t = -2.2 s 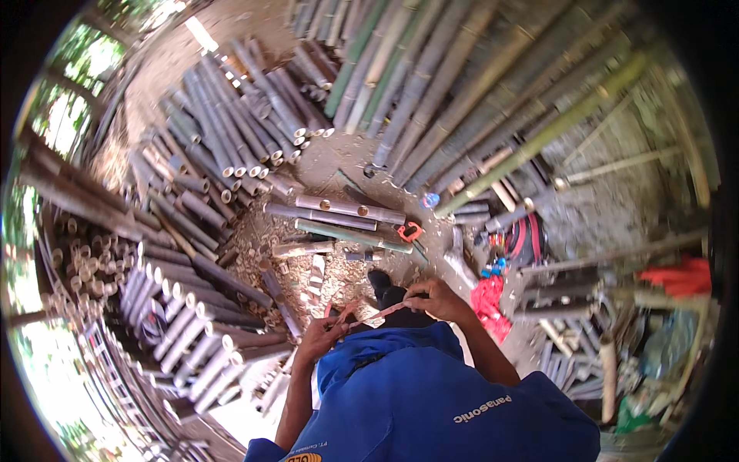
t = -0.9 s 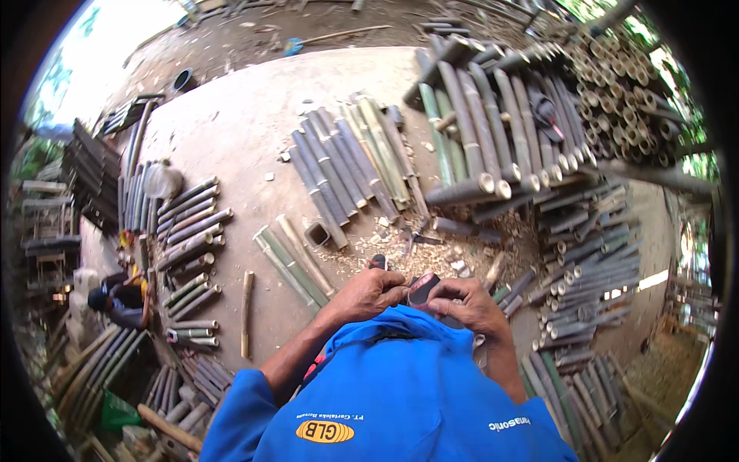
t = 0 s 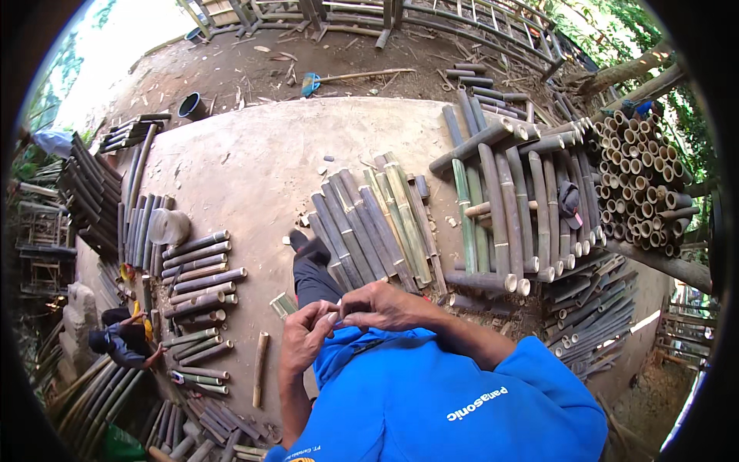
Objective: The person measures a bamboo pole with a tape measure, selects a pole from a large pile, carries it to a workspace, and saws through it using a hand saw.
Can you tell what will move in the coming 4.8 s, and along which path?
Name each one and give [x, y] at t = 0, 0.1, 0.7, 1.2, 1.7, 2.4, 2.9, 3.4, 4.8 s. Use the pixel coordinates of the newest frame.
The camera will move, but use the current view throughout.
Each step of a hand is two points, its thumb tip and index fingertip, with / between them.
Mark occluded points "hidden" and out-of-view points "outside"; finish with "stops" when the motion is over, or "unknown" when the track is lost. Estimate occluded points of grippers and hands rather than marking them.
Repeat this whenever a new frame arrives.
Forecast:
pink tape measure: [338, 310] [329, 288] [239, 229] [224, 161] [203, 121] [169, 48] [164, 42] hidden [129, 118]
left hand: [335, 314]/[340, 311] [328, 302]/[333, 305] [236, 247]/[237, 254] [230, 154]/[234, 165] [204, 121]/[206, 122] [170, 46]/[172, 46] [143, 64]/[144, 66] [149, 87]/[149, 89] [127, 123]/[128, 123]
right hand: [352, 323]/[354, 319] [340, 296]/[343, 297] [344, 177]/[348, 180] [328, 108]/[335, 110] [270, 43]/[270, 45] [204, 36]/[207, 35] [177, 29]/[178, 32] [170, 47]/[171, 46] [71, 97]/[70, 97]

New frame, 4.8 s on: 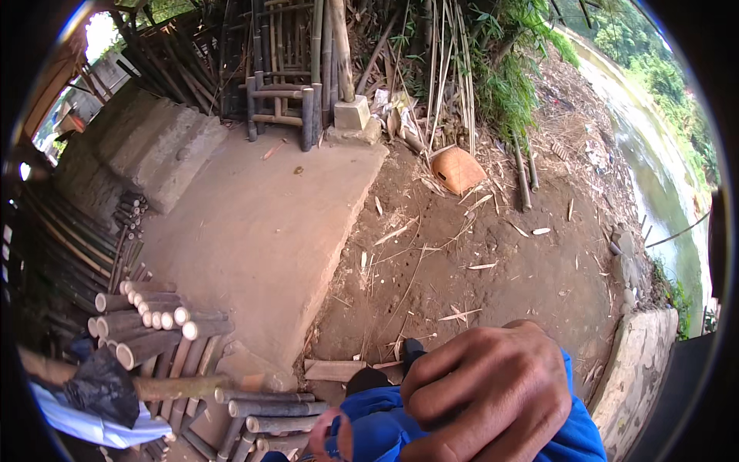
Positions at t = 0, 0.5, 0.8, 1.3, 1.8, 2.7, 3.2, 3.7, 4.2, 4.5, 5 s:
pink tape measure: [335, 434] [282, 249] [243, 196] [232, 186] [200, 220] [169, 169] [143, 157] [119, 152] [114, 125] [112, 110] [110, 88]
left hand: [324, 427]/[326, 427] [274, 264]/[274, 261] [250, 204]/[257, 203] [228, 184]/[232, 190] [197, 211]/[199, 217] [169, 164]/[172, 169] [141, 155]/[143, 160] [122, 148]/[121, 152] [116, 172]/[114, 178] [105, 155]/[106, 157] [105, 91]/[107, 92]
right hand: outside [290, 233]/[288, 231] [236, 187]/[235, 188] [341, 180]/[347, 184] [227, 111]/[231, 112] [202, 142]/[203, 145] [176, 125]/[178, 126] [149, 132]/[152, 133] [145, 121]/[146, 122] [139, 124]/[138, 125] [107, 88]/[107, 95]

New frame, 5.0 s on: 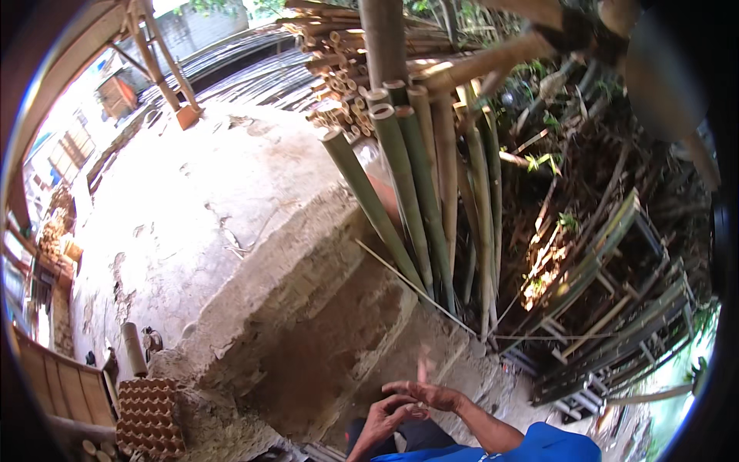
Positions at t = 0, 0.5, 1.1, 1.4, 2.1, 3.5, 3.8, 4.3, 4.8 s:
pink tape measure: [418, 387] [340, 318] [268, 194] [240, 162] [233, 144] [278, 103] [265, 109] [259, 115] [262, 114]
slender brown bamboo pole: hidden hidden hidden hidden [431, 82] [431, 82] [431, 82] [429, 92] [430, 63]
left hand: [406, 406]/[408, 403] [312, 338]/[306, 327] [237, 216]/[239, 221] [216, 157]/[217, 170] [234, 142]/[231, 155] [276, 99]/[267, 108] [267, 107]/[259, 115] [257, 110]/[249, 118] [259, 111]/[252, 117]
right hand: [408, 388]/[389, 389] [364, 315]/[364, 322] [315, 154]/[321, 155] [303, 126]/[307, 133] [370, 120]/[382, 127] [393, 90]/[406, 84] [401, 96]/[413, 97] [410, 108]/[410, 120] [421, 74]/[409, 81]

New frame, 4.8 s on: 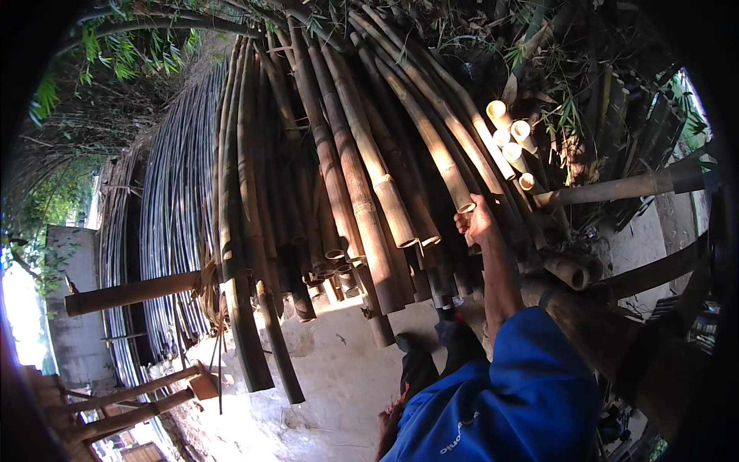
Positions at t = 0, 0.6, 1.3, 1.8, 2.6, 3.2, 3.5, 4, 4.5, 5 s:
pink tape measure: [398, 400] [395, 369] [441, 271] [486, 298] [483, 404] [449, 339] [452, 334] [450, 349] [442, 340] [448, 347]
slender brown bamboo pole: [435, 143] [451, 154] [503, 236] [519, 330] [487, 305] [458, 254] [448, 238] [455, 235] [451, 236] [447, 242]
pale tan bamboo pole: [462, 133] [462, 133] [462, 133] [462, 133] [462, 133] [462, 133] [469, 146] [497, 133] [509, 122] [509, 122]
purplish bamboo pole: [454, 174] [454, 174] [454, 174] [454, 174] [454, 174] [454, 174] [454, 174] [454, 174] [470, 178] [480, 164]
left hand: [399, 405]/[399, 410] [402, 370]/[401, 382] [454, 275]/[458, 283] [485, 267]/[496, 280] [492, 357]/[499, 362] [485, 348]/[470, 347] [486, 355]/[468, 357] [487, 359]/[471, 353] [480, 360]/[465, 354] [473, 355]/[461, 351]
right hand: [472, 191]/[461, 207] [510, 214]/[482, 227] [537, 363]/[555, 337] outside/[550, 461] [499, 403]/[503, 392] [506, 308]/[514, 301] [508, 226]/[528, 210] [535, 217]/[532, 208] [492, 262]/[505, 248] [527, 238]/[498, 252]

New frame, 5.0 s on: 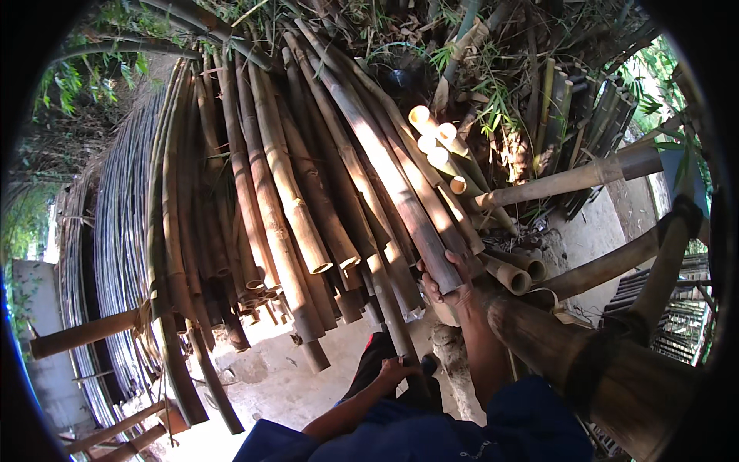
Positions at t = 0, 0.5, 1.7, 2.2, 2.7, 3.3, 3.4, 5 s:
pink tape measure: [393, 364] [379, 365] [381, 362] [381, 363] [384, 366] [382, 365] [382, 365] [413, 351]
slender brown bamboo pole: [374, 260] [372, 258] [371, 265] [373, 267] [374, 271] [373, 260] [374, 259] [383, 301]
purplish bamboo pole: [393, 179] [381, 193] [397, 205] [397, 205] [400, 214] [388, 218] [391, 216] [444, 402]
tan bamboo pole with dark end: [425, 194] [425, 194] [416, 202] [428, 185] [440, 198] stops
left hand: [418, 369]/[408, 366] [419, 366]/[413, 360] [414, 376]/[400, 370] [418, 376]/[402, 374] [418, 374]/[401, 373] [421, 366]/[407, 361] [418, 366]/[407, 358] [409, 335]/[417, 341]
right hand: [453, 251]/[423, 268] [427, 315]/[446, 291] [442, 285]/[455, 274] [498, 263]/[477, 269] [439, 303]/[447, 289] [434, 308]/[441, 294] [437, 308]/[448, 291] [476, 434]/[497, 404]

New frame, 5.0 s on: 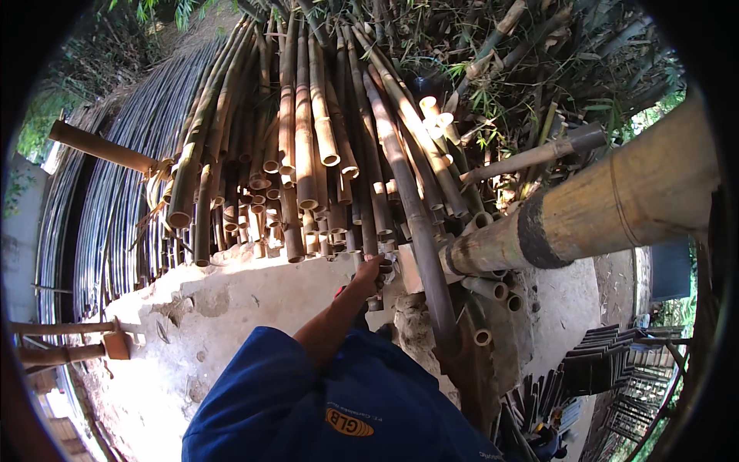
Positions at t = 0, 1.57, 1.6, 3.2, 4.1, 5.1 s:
pink tape measure: [382, 270] [355, 258] [352, 258] [284, 255] [264, 291] [284, 284]
slender brown bamboo pole: [367, 214] [365, 200] [361, 200] hidden [361, 222] hidden
purplish bamboo pole: [413, 208] [390, 144] [386, 143] [327, 126] stops
thick gray-tan bamboo pole: [191, 156] [191, 156] [191, 156] [194, 174] [203, 144] [203, 144]
thick yellowish bamboo pole: [320, 110] [320, 110] [320, 110] [320, 110] [320, 110] [276, 95]
left hand: [382, 252]/[387, 261] [372, 260]/[371, 270] [371, 259]/[370, 268] [297, 249]/[298, 266] [267, 278]/[274, 279] [292, 291]/[287, 296]
right hand: [435, 349]/[457, 323] [424, 269]/[442, 257] [427, 268]/[443, 257] [211, 135]/[228, 151] [278, 195]/[288, 200] [271, 114]/[279, 122]

